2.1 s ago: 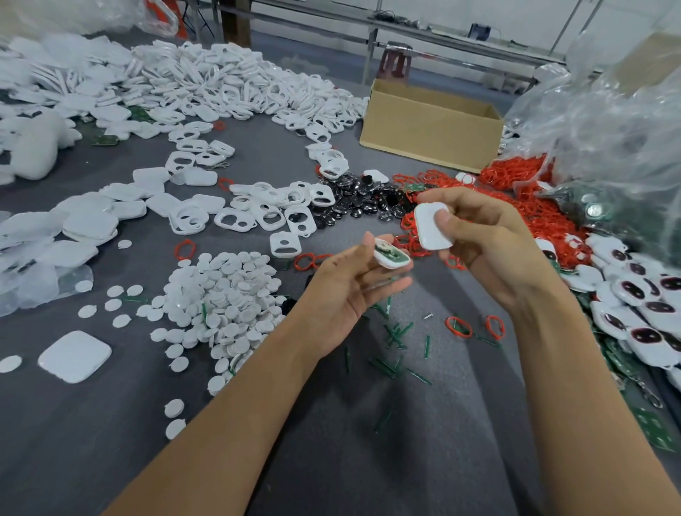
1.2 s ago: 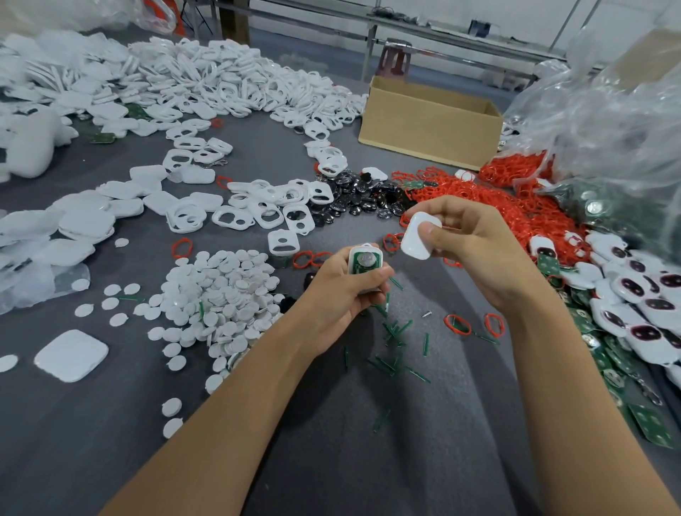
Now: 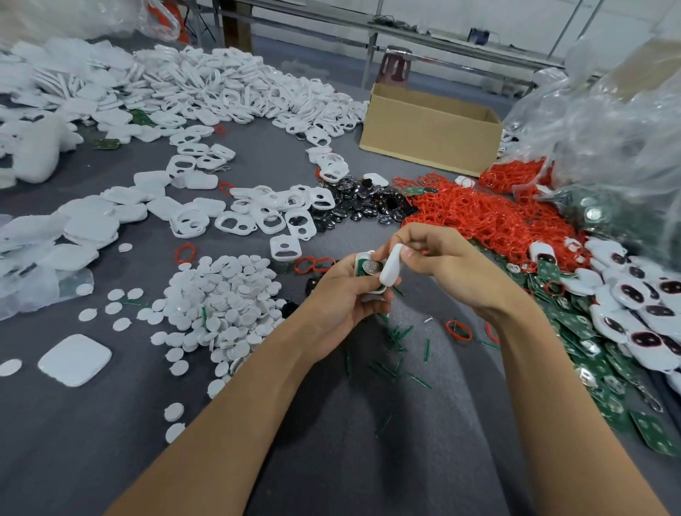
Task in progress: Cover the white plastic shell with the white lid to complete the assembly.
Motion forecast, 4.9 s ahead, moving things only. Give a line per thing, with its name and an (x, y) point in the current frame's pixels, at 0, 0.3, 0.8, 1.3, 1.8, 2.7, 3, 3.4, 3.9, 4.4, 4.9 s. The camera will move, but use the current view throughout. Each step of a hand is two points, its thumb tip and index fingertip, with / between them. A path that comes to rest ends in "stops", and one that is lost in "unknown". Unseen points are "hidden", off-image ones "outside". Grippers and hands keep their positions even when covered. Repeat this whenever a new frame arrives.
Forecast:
white plastic shell with green circuit board: (368, 271) (369, 271) (371, 276) (375, 280) (373, 272) (381, 260) (380, 251) (378, 257) stops
white plastic lid: (392, 265) (393, 264) (395, 261) (378, 277) (375, 270) (381, 258) (380, 247) (378, 253) stops
left hand: (385, 278)/(394, 263) (384, 277)/(393, 263) (379, 273)/(395, 265) (370, 242)/(408, 254) (390, 279)/(403, 260) (380, 268)/(375, 265) (372, 251)/(371, 230) (368, 252)/(367, 231) (365, 254)/(371, 254) (364, 254)/(363, 253) (368, 250)/(378, 242)
right hand: (399, 253)/(387, 260) (401, 249)/(390, 259) (401, 243)/(393, 254) (374, 261)/(363, 260) (368, 256)/(367, 243) (385, 247)/(392, 247) (388, 241)/(388, 238) (375, 251)/(381, 250) (378, 252)/(373, 264) (378, 262)/(374, 253) (381, 249)/(387, 252)

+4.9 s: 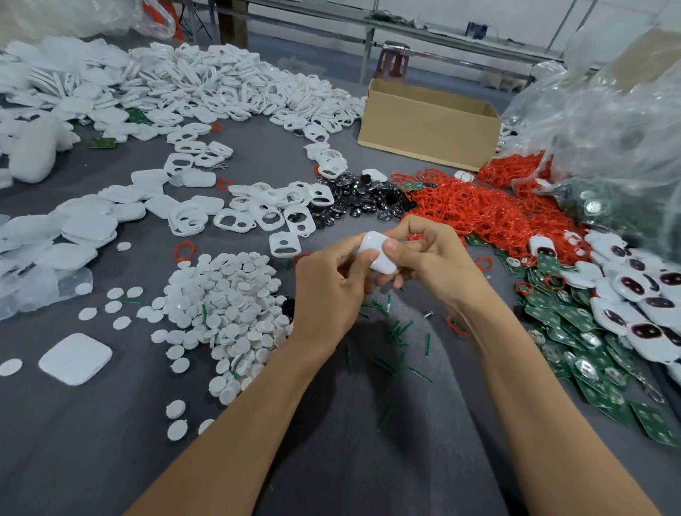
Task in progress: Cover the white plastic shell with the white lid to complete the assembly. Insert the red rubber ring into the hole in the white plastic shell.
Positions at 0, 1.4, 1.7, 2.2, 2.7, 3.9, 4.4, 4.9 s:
white plastic shell with green circuit board: (378, 255) (377, 248) (389, 247) hidden hidden hidden hidden hidden
white plastic shell with two holes: (284, 244) (284, 244) (284, 244) (284, 244) hidden (353, 270) (343, 269) (338, 266)
red rubber ring: hidden hidden hidden hidden hidden (385, 240) (377, 239) (364, 233)
left hand: (368, 245)/(377, 237) (361, 251)/(366, 227) (363, 246)/(366, 230) unknown
right hand: (381, 244)/(386, 248) (386, 257)/(377, 242) (402, 257)/(389, 240) unknown

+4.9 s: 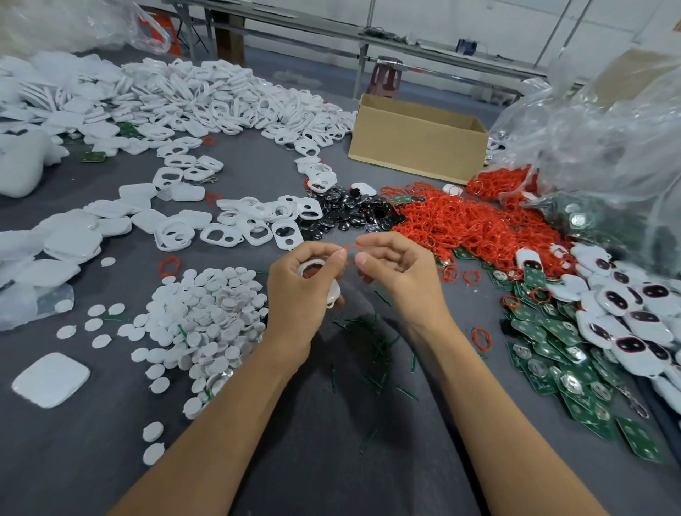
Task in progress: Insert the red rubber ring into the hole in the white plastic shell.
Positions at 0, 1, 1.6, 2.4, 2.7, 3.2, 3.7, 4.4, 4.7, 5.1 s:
white plastic shell with two holes: (322, 282) (326, 287) (342, 276) (343, 272) (348, 278) (346, 280) (355, 277) (343, 272) (352, 277) (357, 280)
red rubber ring: (349, 248) (356, 256) (342, 269) (344, 265) (348, 262) (345, 262) (356, 265) (344, 261) (352, 267) (359, 270)
left hand: (343, 252)/(344, 255) (352, 257)/(356, 253) (362, 288)/(345, 264) (366, 282)/(375, 271) (343, 252)/(369, 261) (340, 255)/(366, 260) (351, 259)/(374, 267) (336, 257)/(359, 266) (341, 260)/(359, 265) (350, 265)/(362, 269)
right hand: (357, 259)/(358, 245) (360, 261)/(369, 245) (355, 261)/(344, 256) (358, 257)/(350, 255) (362, 256)/(352, 252) (355, 261)/(348, 251) (360, 264)/(347, 253) (367, 241)/(357, 232) (380, 234)/(367, 232) (363, 232)/(344, 228)

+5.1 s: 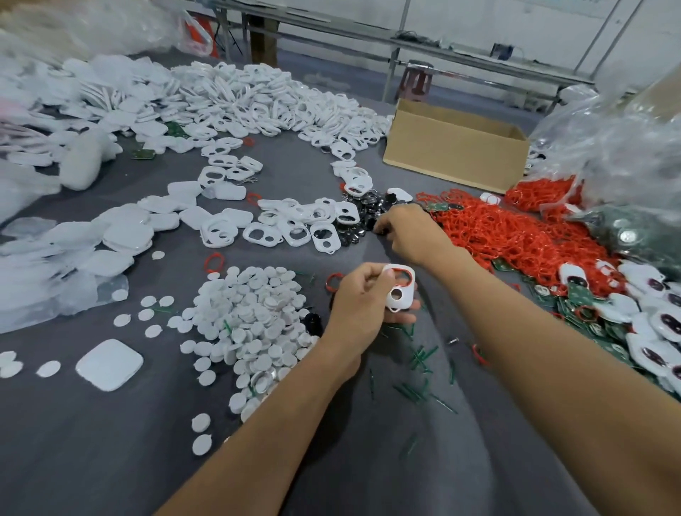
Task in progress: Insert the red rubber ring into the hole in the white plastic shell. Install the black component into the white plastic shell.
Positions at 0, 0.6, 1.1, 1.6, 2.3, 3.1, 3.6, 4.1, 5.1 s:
white plastic shell with two holes: (398, 287) (394, 285) (380, 275) (393, 277) (403, 274) (396, 284) (402, 285) (407, 285) (388, 279)
red rubber ring: (399, 277) (395, 274) (382, 264) (395, 267) (405, 263) (387, 281) hidden hidden (381, 279)
black oval component: hidden hidden (406, 262) (397, 268) (405, 264) (388, 281) (392, 281) (395, 281) (382, 279)
left hand: (390, 271)/(401, 276) (385, 268)/(397, 273) (374, 260)/(383, 262) (387, 264)/(399, 260) (396, 261)/(407, 266) (387, 288)/(395, 278) unknown
right hand: (399, 238)/(379, 233) (400, 229)/(392, 221) (413, 267)/(410, 256) (408, 272)/(396, 264) (416, 273)/(404, 254) (427, 280)/(413, 253) (308, 282)/(292, 281) (304, 291)/(293, 294) (396, 281)/(394, 272)

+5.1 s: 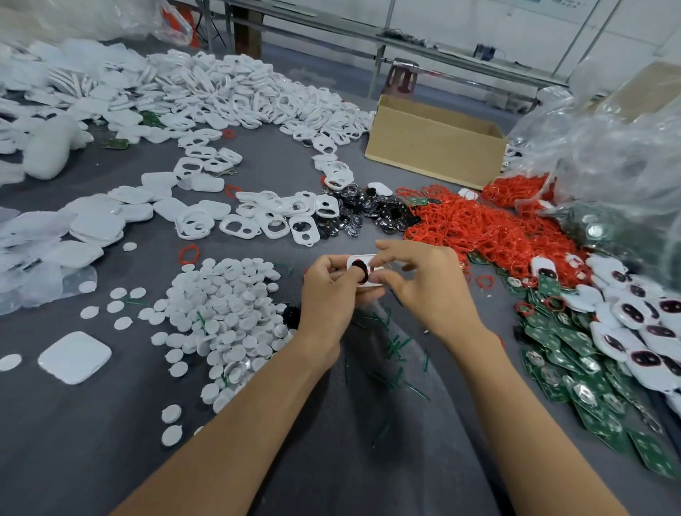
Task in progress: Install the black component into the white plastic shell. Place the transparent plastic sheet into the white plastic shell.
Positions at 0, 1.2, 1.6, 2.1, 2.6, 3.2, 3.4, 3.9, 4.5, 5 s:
white plastic shell with two holes: (365, 270) (370, 274) (385, 272) (404, 269) (396, 272) (386, 276) (383, 276) (381, 271) (382, 271) (396, 281)
red rubber ring: (359, 270) (363, 273) (376, 272) hidden hidden hidden hidden hidden hidden hidden
black oval component: (360, 270) (363, 273) (376, 273) hidden hidden (378, 275) (375, 276) (373, 272) (373, 271) (386, 279)
transparent plastic sheet: hidden hidden hidden hidden hidden (40, 278) (114, 219) (360, 238) (386, 238) (407, 263)
left hand: (361, 267)/(361, 263) (367, 274)/(364, 265) (397, 295)/(386, 262) (380, 293)/(383, 278) unknown
right hand: (373, 273)/(371, 263) (379, 273)/(371, 262) (390, 273)/(384, 257) (275, 253)/(241, 258) (82, 274)/(82, 259) (49, 280)/(74, 282) (119, 249)/(125, 227) (376, 245)/(359, 232) (392, 242)/(393, 232) (404, 245)/(399, 242)

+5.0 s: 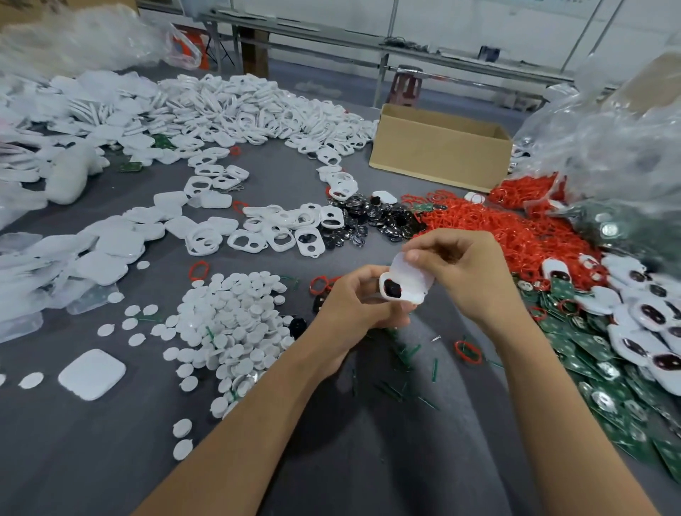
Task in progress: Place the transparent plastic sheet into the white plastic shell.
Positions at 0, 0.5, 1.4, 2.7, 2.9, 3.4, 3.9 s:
white plastic shell with two holes: (401, 289) (404, 289) (391, 281) (394, 288) (392, 286) (388, 280) (385, 281)
black oval component: (392, 288) (394, 289) (385, 280) (388, 287) (387, 285) (379, 279) (375, 280)
transparent plastic sheet: (411, 271) (406, 285) (391, 280) (393, 288) (391, 286) (387, 280) (384, 281)
left hand: (411, 307)/(406, 281) (411, 308)/(409, 279) (403, 300)/(400, 271) (406, 310)/(405, 279) (405, 308)/(403, 277) (407, 297)/(393, 268) (394, 295)/(388, 271)
right hand: (408, 254)/(402, 251) (402, 262)/(398, 266) (395, 276)/(387, 269) (395, 289)/(400, 288) (400, 283)/(397, 283) (443, 262)/(418, 251) (517, 296)/(525, 293)

